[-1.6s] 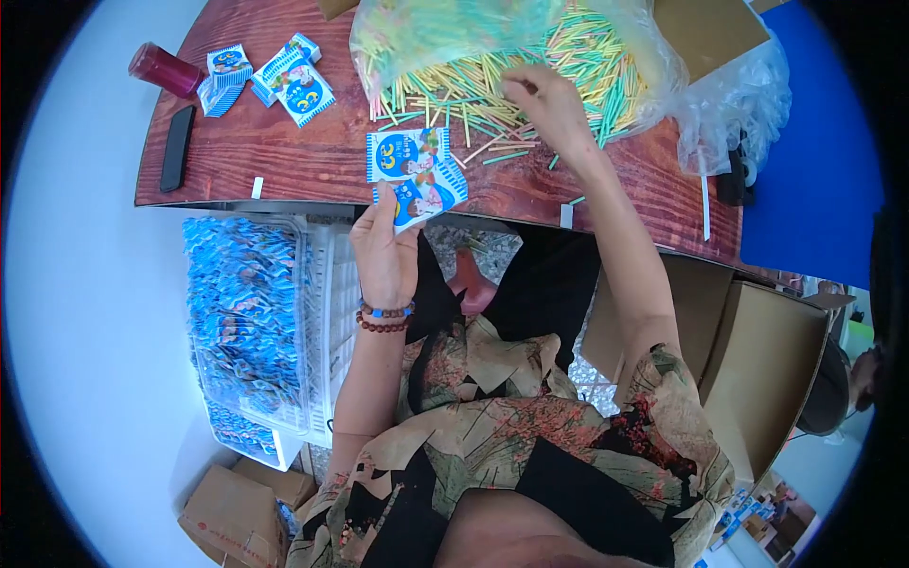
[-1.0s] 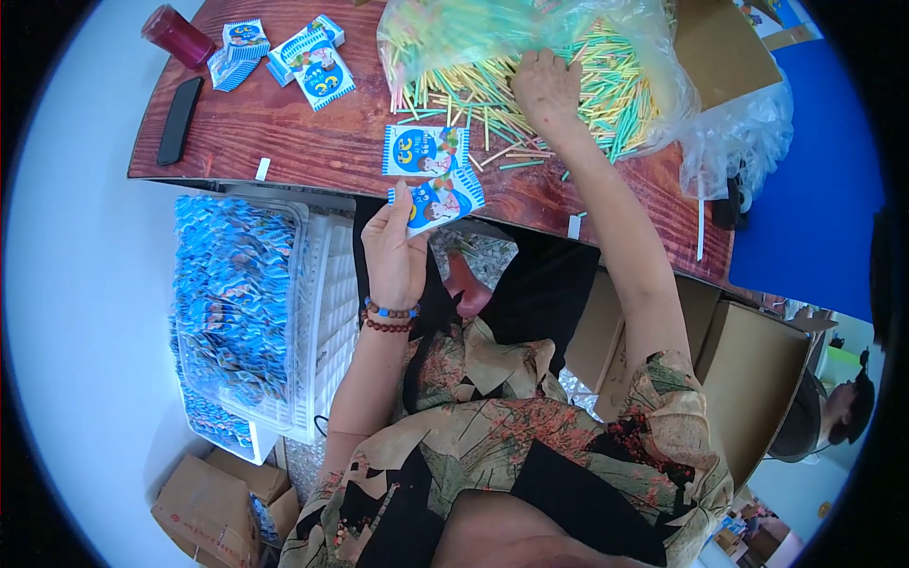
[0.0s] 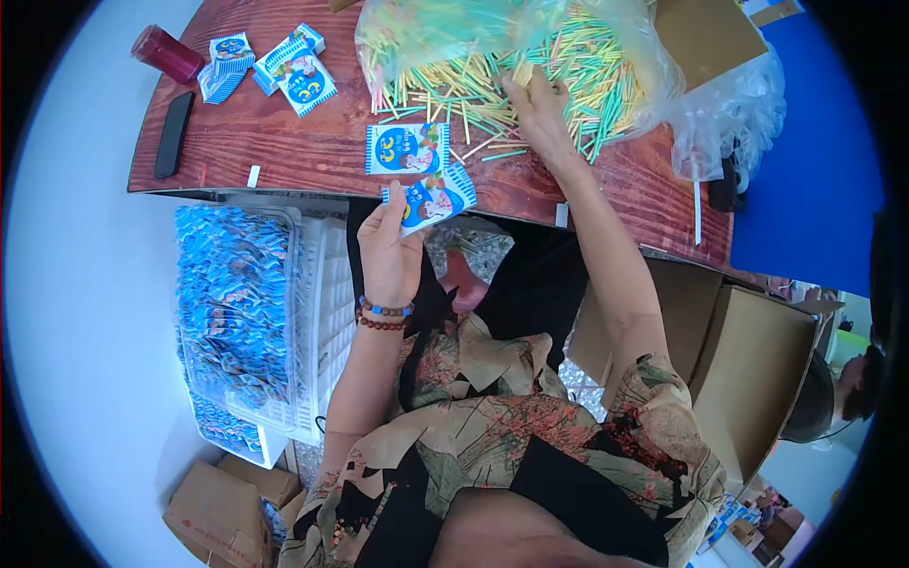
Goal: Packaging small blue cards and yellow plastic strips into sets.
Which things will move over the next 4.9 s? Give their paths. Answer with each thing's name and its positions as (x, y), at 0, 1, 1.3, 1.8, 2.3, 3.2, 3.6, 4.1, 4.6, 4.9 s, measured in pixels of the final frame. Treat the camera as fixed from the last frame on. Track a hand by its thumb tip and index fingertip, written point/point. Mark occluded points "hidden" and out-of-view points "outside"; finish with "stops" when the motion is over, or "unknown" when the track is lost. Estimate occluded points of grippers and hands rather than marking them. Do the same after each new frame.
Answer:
blue and white candy packet: (430, 199) (430, 199) (437, 180) (462, 139) (467, 140) (474, 131) (477, 135) (477, 119) (466, 115) (458, 114)
bunch of yellow and green sticks: (523, 72) (530, 83) (560, 71) (554, 84) (542, 94) (546, 91) (550, 104) hidden hidden hidden
green plastic stick: hidden hidden hidden hidden hidden hidden hidden hidden (501, 56) (483, 52)
left hand: (392, 190)/(415, 192) (391, 192)/(414, 187) (395, 171)/(418, 168) (423, 134)/(441, 137) (428, 130)/(448, 134) (435, 120)/(455, 123) (440, 122)/(457, 126) (436, 111)/(459, 106) (427, 111)/(452, 99) (418, 117)/(449, 101)
right hand: (510, 79)/(514, 72) (506, 90)/(509, 86) (549, 61)/(540, 52) (557, 65)/(553, 58) (541, 75)/(535, 73) (544, 77)/(535, 71) (534, 99)/(530, 93) (528, 68)/(497, 65) (505, 46)/(464, 45) (510, 28)/(467, 22)

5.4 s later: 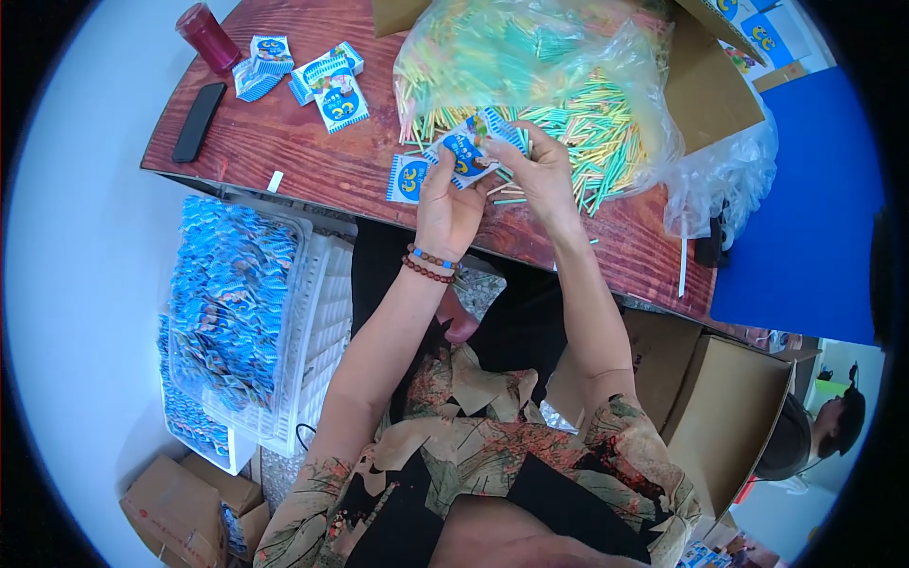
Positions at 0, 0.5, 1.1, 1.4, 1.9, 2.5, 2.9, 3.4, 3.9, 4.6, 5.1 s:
blue and white candy packet: (474, 146) (422, 142) (350, 105) (341, 105) stops
blue and white candy packet: (416, 179) (416, 179) (416, 179) (416, 179) (416, 179) (438, 171) (438, 181) (442, 198) (453, 206) (450, 205) (448, 200)
left hand: (443, 146)/(462, 133) (428, 150)/(427, 135) (356, 140)/(332, 121) (380, 158)/(362, 137) (405, 171)/(391, 167) (423, 160)/(421, 157) (416, 166)/(420, 160) (412, 177)/(421, 174) (428, 196)/(434, 188) (409, 189)/(422, 189) (408, 184)/(423, 191)
right hand: (492, 139)/(492, 127) (439, 136)/(437, 127) (346, 90)/(362, 79) (415, 106)/(430, 90) (502, 146)/(511, 134) (463, 164)/(464, 166) (466, 178)/(464, 175) (471, 219)/(460, 207) (477, 203)/(475, 196) (503, 199)/(499, 189) (520, 186)/(515, 176)

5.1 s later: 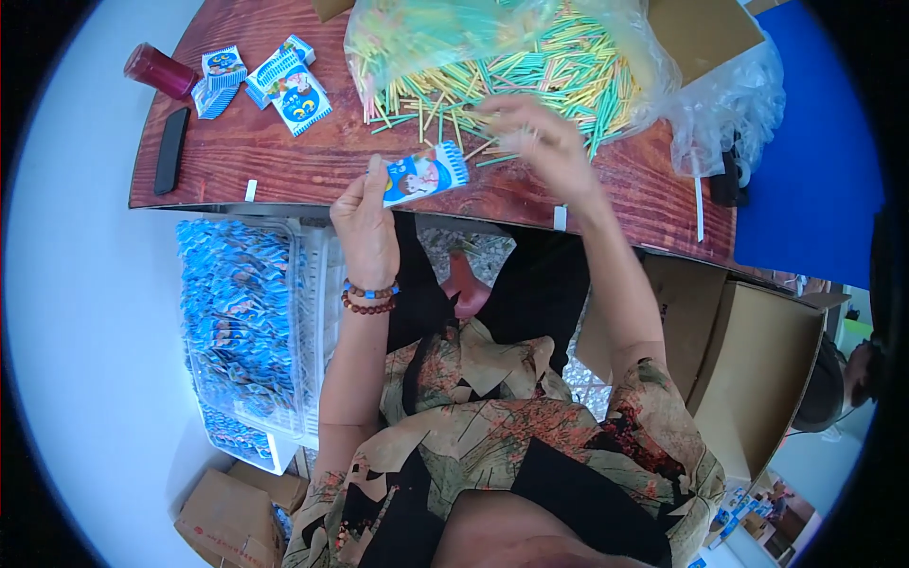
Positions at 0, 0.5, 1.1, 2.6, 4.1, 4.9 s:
blue and white candy packet: (420, 175) (421, 175) (424, 173) (429, 137) (421, 130) (407, 127)
bunch of yellow and green sticks: hidden hidden (524, 44) (466, 107) hidden hidden
left hand: (376, 165)/(395, 169) (378, 166)/(394, 167) (379, 163)/(397, 167) (388, 139)/(413, 129) (385, 129)/(409, 115) (379, 131)/(398, 112)
right hand: (499, 144)/(492, 134) (515, 68)/(510, 57) (534, 70)/(525, 59) (462, 97)/(439, 66) (435, 82)/(423, 74) (418, 142)/(418, 108)

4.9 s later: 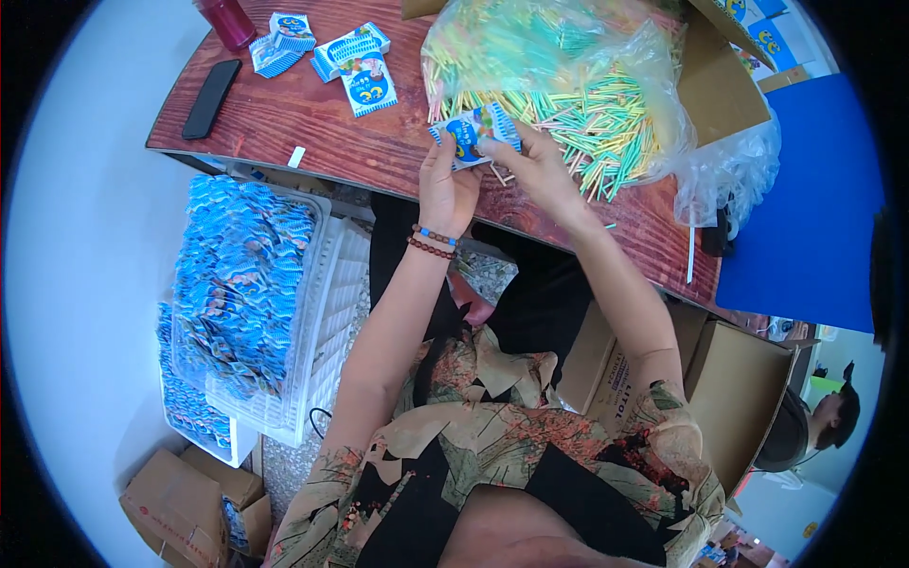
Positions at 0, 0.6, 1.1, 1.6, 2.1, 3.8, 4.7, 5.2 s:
blue and white candy packet: (476, 135) (437, 111) (369, 87) stops
blue and white candy packet: (291, 27) (291, 27) (291, 27) (291, 27) (282, 35) (623, 206) (623, 237) (633, 239)
left hand: (444, 133)/(461, 122) (383, 132)/(360, 117) (381, 113)/(350, 93) (316, 89)/(294, 82) (265, 33)/(242, 34) (599, 190)/(585, 175) (594, 226)/(595, 210) (594, 222)/(595, 212)
right hand: (481, 151)/(482, 122) (446, 110)/(446, 100) (379, 88)/(393, 50) (386, 121)/(407, 84) (383, 116)/(397, 94) (618, 226)/(609, 213) (602, 253)/(611, 237) (625, 255)/(629, 252)

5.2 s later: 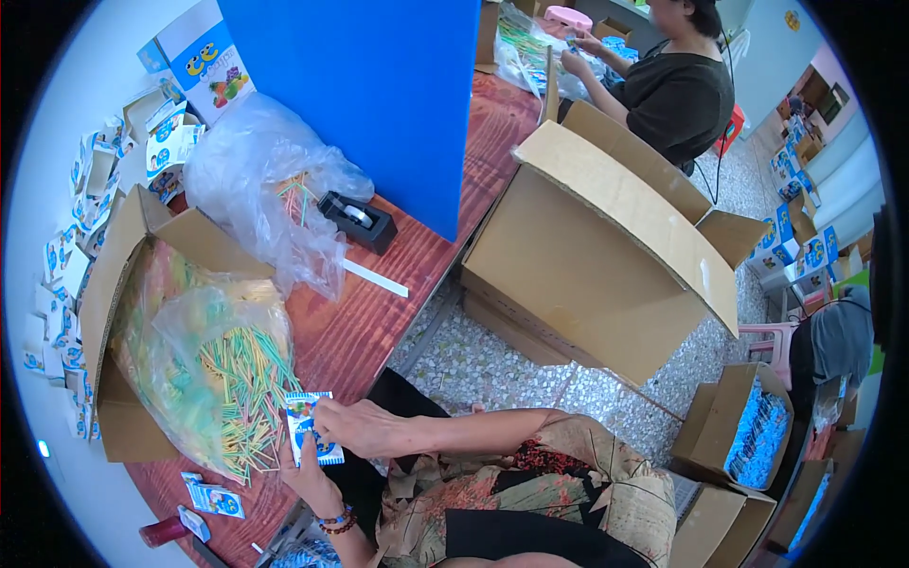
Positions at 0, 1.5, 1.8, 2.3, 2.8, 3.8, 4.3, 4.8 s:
blue and white candy packet: (313, 427) (266, 502) (257, 502) (247, 505) (251, 499) (274, 491) (274, 494) (285, 500)
blue and white candy packet: hidden hidden (275, 502) (275, 502) (249, 509) (259, 507) stops
left hand: (305, 437)/(301, 427) (264, 501)/(257, 499) (261, 500)/(252, 501) (249, 505)/(241, 503) (245, 507)/(245, 500) (276, 492)/(271, 487) (267, 498)/(266, 492) (278, 505)/(281, 497)
right hand: (325, 437)/(327, 426) (281, 489)/(277, 478) (264, 488)/(252, 469) (249, 481)/(243, 471) (255, 470)/(257, 473) (286, 476)/(286, 474) (286, 482)/(272, 470) (292, 434)/(254, 422)

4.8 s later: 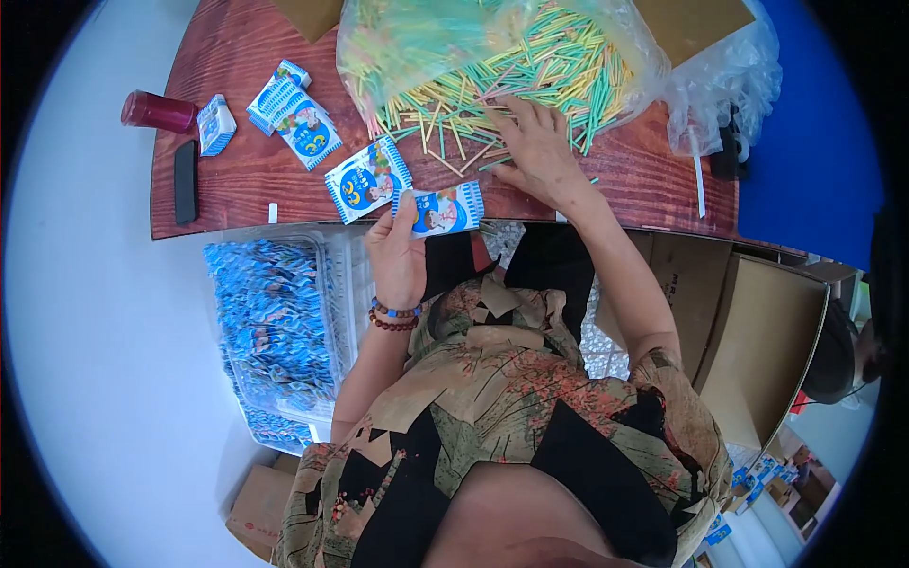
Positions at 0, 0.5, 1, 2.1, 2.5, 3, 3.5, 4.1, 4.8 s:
blue and white candy packet: (440, 210) (443, 214) (442, 214) (460, 190) (470, 142) (467, 148) (467, 142) (460, 134) (457, 140)
bunch of yellow and green sticks: hidden hidden hidden (548, 96) (565, 107) (536, 123) hidden hidden hidden
pale pink plastic stick: hidden hidden hidden hidden hidden hidden hidden (499, 125) (521, 100)
left hand: (401, 200)/(415, 197) (406, 204)/(417, 198) (414, 207)/(422, 199) (423, 182)/(440, 182) (432, 142)/(452, 145) (432, 143)/(456, 143) (434, 138)/(455, 127) (426, 140)/(450, 141) (426, 143)/(447, 137)
right hand: (502, 160)/(493, 108) (488, 112)/(487, 101) (498, 108)/(496, 98) (522, 102)/(522, 94) (565, 97)/(555, 87) (521, 118)/(517, 113) (500, 108)/(478, 85) (511, 136)/(519, 127) (520, 104)/(514, 98)

